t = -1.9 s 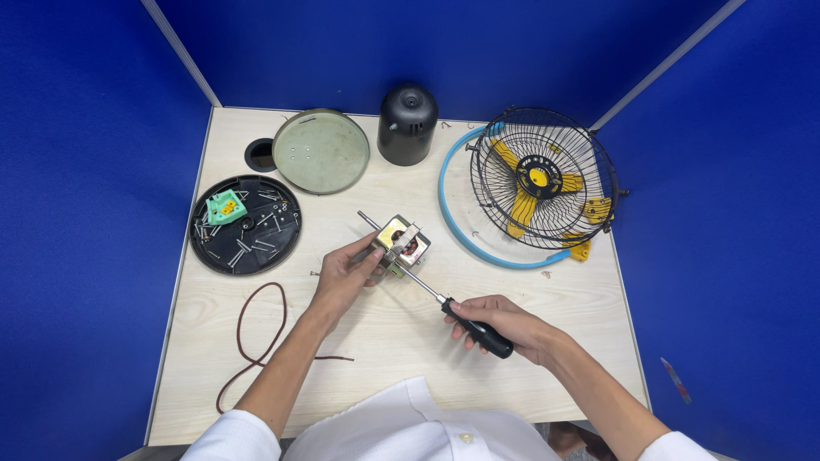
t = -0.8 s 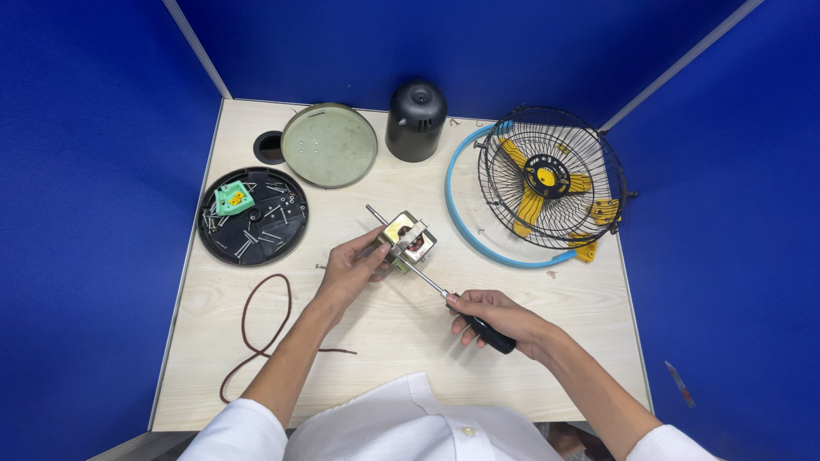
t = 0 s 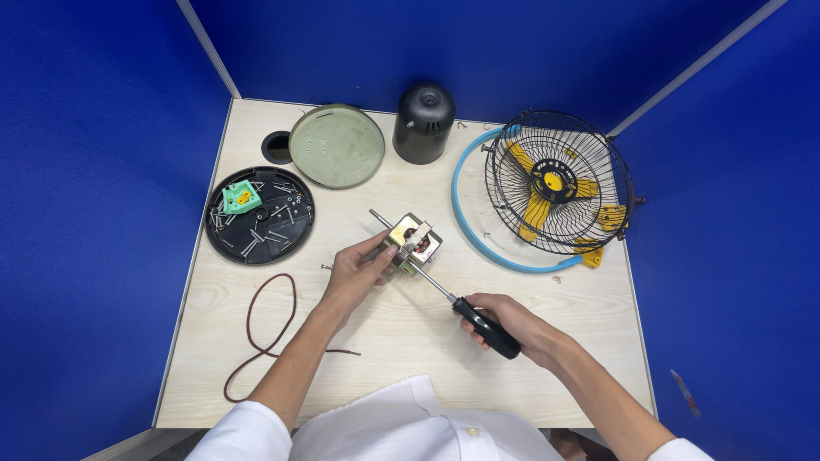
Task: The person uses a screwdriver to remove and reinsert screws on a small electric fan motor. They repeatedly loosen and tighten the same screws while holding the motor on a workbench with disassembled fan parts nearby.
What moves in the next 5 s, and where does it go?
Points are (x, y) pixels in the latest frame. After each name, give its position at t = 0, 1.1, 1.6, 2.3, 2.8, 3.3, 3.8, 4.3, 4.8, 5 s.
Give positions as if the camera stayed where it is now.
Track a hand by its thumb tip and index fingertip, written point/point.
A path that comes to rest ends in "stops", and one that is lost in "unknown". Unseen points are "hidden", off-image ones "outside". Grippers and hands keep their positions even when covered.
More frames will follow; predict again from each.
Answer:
right hand: (471, 294)/(459, 318) (454, 311)/(458, 323) (470, 296)/(460, 315) (464, 302)/(451, 322) (456, 305)/(452, 329) (480, 292)/(467, 315) (477, 294)/(457, 296) (478, 291)/(466, 310) (474, 289)/(458, 311) (472, 295)/(460, 308)

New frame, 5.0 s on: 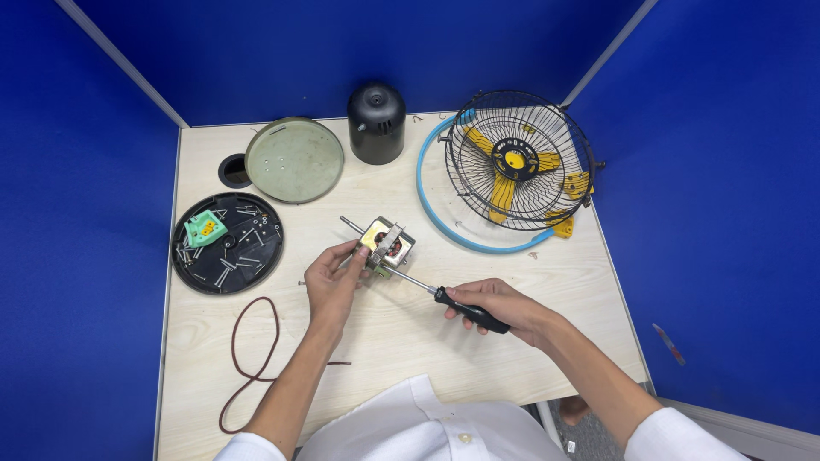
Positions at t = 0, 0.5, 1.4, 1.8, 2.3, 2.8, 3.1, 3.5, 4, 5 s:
left hand: (366, 250)/(359, 242) (361, 255)/(358, 251) (361, 259)/(361, 257) (365, 256)/(361, 260) (361, 261)/(359, 259) (359, 258)/(357, 262) (357, 253)/(358, 259) (352, 252)/(355, 262) (353, 253)/(348, 254) (357, 257)/(355, 258)

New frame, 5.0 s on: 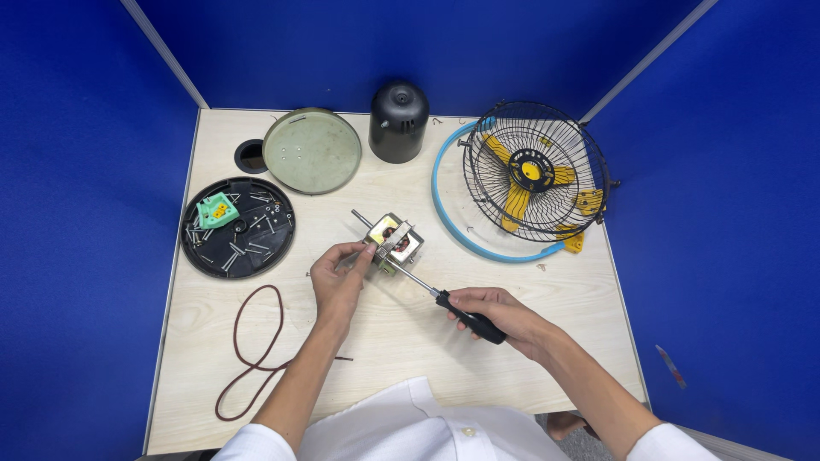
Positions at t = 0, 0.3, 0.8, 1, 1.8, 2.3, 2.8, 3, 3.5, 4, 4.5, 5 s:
right hand: (451, 300)/(441, 306) (452, 301)/(443, 306) (453, 302)/(444, 301) (455, 296)/(444, 301) (452, 303)/(442, 312) (454, 295)/(444, 310) (454, 298)/(444, 297) (464, 285)/(446, 304) (457, 296)/(445, 307) (451, 290)/(429, 308) stops

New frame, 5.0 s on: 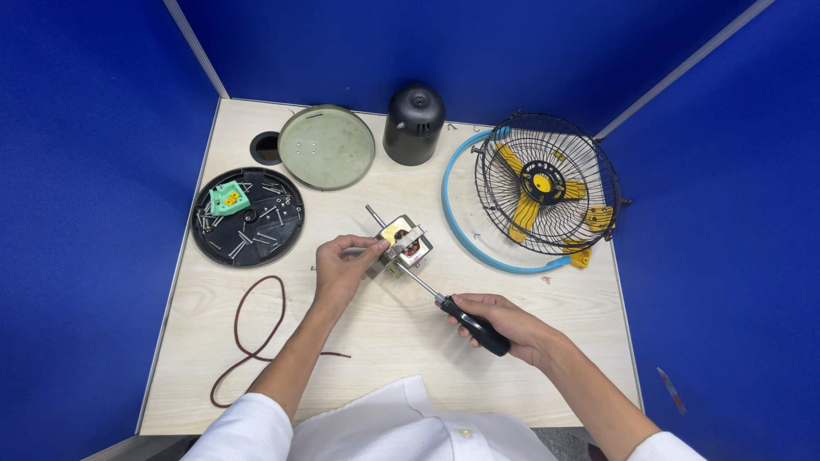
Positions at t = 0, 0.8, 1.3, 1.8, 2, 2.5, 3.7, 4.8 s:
black-handled screwdriver: (450, 306) (451, 306) (450, 306) (450, 303) (449, 304) (448, 305) (434, 283) (394, 273)
left hand: (386, 245)/(379, 246) (379, 247)/(378, 250) (382, 244)/(379, 246) (383, 248)/(381, 248) (382, 249)/(380, 249) (371, 246)/(368, 245) (387, 273)/(382, 254) (383, 277)/(382, 257)
right hand: (455, 296)/(442, 310) (459, 292)/(437, 326) (456, 291)/(445, 322) (450, 294)/(452, 313) (449, 295)/(451, 315) (447, 292)/(453, 317) (420, 300)/(433, 308) (405, 286)/(403, 273)

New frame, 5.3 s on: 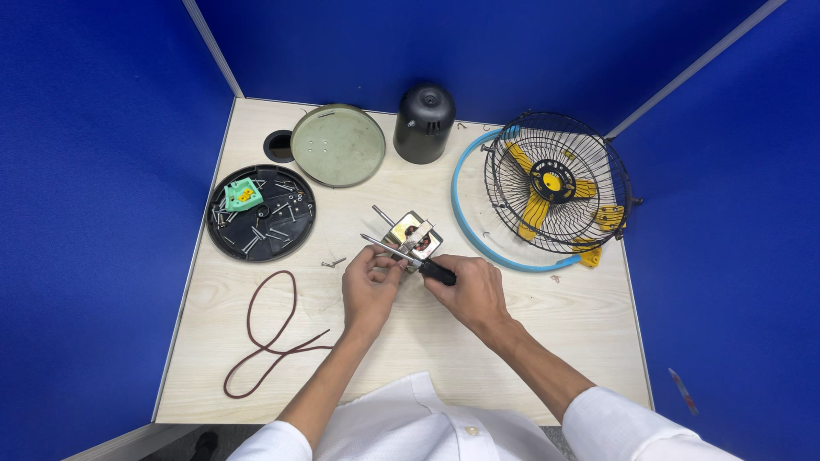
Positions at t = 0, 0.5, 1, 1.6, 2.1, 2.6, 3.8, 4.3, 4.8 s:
black-handled screwdriver: (424, 265) (428, 261) (427, 259) (428, 259) (435, 256) (435, 260) (444, 243) (446, 239) (451, 236)
left hand: (404, 265)/(398, 249) (408, 265)/(400, 249) (407, 267)/(409, 261) (411, 274)/(416, 266) (408, 273)/(414, 269) (415, 263)/(415, 274) (416, 246)/(427, 247) stops
right hand: (430, 279)/(430, 262) (423, 275)/(426, 266) (419, 273)/(421, 268) (420, 276)/(422, 268) (427, 276)/(425, 276) (425, 279)/(428, 275) (430, 255)/(429, 257) (429, 249)/(429, 253) (433, 249)/(432, 255)

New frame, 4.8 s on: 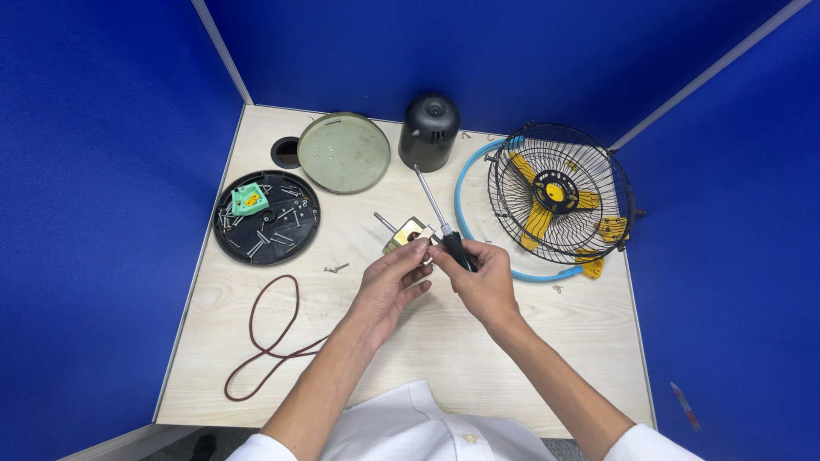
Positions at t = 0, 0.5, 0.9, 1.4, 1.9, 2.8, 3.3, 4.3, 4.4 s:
black-handled screwdriver: (451, 239) (455, 237) (457, 238) (463, 235) (441, 241) (464, 244) (483, 246) (457, 234) (453, 236)
small silver screw: (428, 248) (429, 242) (431, 243) (437, 243) (379, 231) (301, 217) stops
left hand: (421, 246)/(428, 245) (420, 241)/(428, 241) (422, 250)/(433, 242) (431, 250)/(437, 251) (418, 250)/(428, 257) (307, 222)/(299, 216) (369, 225)/(353, 208) (430, 260)/(391, 218) (429, 265)/(387, 229)
right hand: (433, 251)/(432, 257) (433, 248)/(435, 258) (439, 244)/(438, 263) (442, 234)/(450, 268) (420, 244)/(428, 277) (432, 256)/(447, 274) (456, 258)/(466, 274) (437, 246)/(437, 234) (434, 251)/(435, 236)

